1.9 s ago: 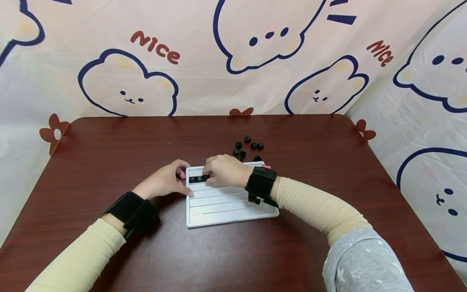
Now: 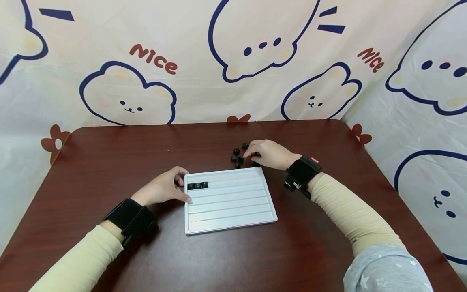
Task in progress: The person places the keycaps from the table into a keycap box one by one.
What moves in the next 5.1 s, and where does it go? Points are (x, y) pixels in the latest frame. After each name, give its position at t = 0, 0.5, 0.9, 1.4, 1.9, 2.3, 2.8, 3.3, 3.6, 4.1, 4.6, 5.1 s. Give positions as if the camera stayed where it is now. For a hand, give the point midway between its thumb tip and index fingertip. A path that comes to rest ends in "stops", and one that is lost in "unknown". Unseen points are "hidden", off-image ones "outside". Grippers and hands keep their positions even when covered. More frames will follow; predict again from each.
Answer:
black keycap: (258, 152) (259, 152) (259, 153) (259, 152) (259, 153) (259, 152) (254, 156) (250, 160) (247, 162) (241, 168) (235, 173) (228, 175)
right hand: (256, 158) (266, 152) (266, 153) (265, 153) (265, 154) (265, 155) (259, 158) (256, 162) (253, 165) (248, 171) (241, 176) (234, 179)

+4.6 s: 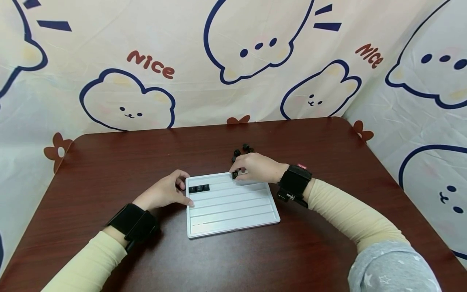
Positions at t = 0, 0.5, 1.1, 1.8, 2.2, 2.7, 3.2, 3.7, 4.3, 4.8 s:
black keycap: (235, 174) (229, 176) (224, 179) (220, 182) (218, 184) (213, 185) stops
right hand: (241, 178) (235, 180) (230, 183) (226, 187) (224, 187) (220, 187) (218, 189) (219, 188) (223, 184) (235, 164)

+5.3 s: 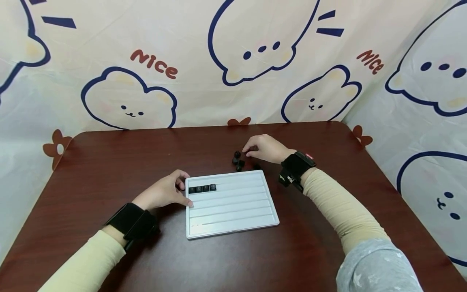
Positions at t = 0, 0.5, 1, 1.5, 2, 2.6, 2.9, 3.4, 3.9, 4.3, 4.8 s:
black keycap: (250, 152) (249, 152) (250, 151) (250, 152) (252, 153) (252, 155) (253, 156) (247, 161) (245, 166) (241, 170) (238, 175)
right hand: (253, 154) (257, 153) (257, 152) (258, 153) (258, 155) (258, 157) (258, 158) (253, 162) (251, 168) (248, 173) (245, 178)

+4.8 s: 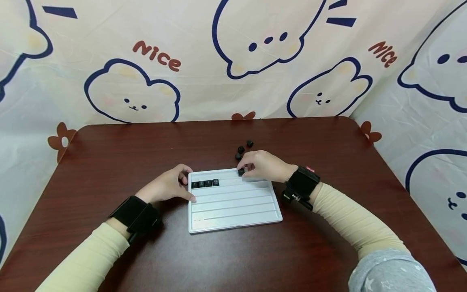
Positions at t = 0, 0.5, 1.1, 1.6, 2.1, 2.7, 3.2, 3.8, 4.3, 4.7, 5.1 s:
black keycap: (242, 171) (236, 175) (233, 178) (226, 180) (223, 181) (222, 181) (222, 181) (226, 181) (232, 180) (231, 180) (230, 177)
right hand: (248, 175) (243, 178) (240, 181) (234, 184) (230, 185) (231, 183) (231, 183) (236, 181) stops

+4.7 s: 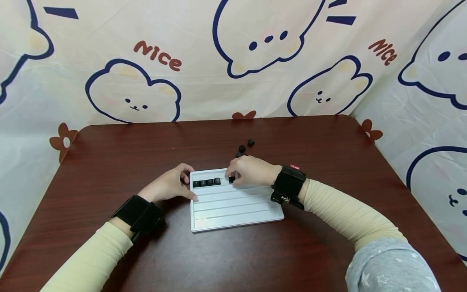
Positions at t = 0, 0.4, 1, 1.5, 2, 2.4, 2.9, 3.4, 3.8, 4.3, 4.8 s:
right hand: (239, 182) (239, 179) (237, 177) (234, 180) (233, 181) (232, 182) (232, 182) (243, 167) (261, 155) (269, 162) (269, 162)

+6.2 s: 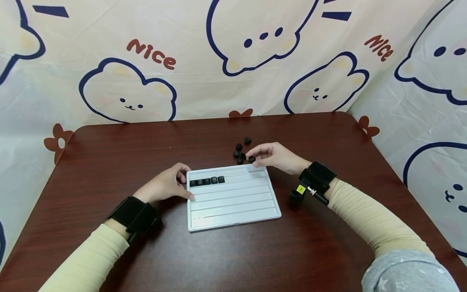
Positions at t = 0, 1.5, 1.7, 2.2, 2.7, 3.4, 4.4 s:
black keycap: (252, 160) (237, 170) (237, 169) (241, 167) (239, 168) (232, 172) (227, 177)
right hand: (259, 160) (244, 171) (244, 171) (246, 170) (244, 172) (239, 174) (234, 180)

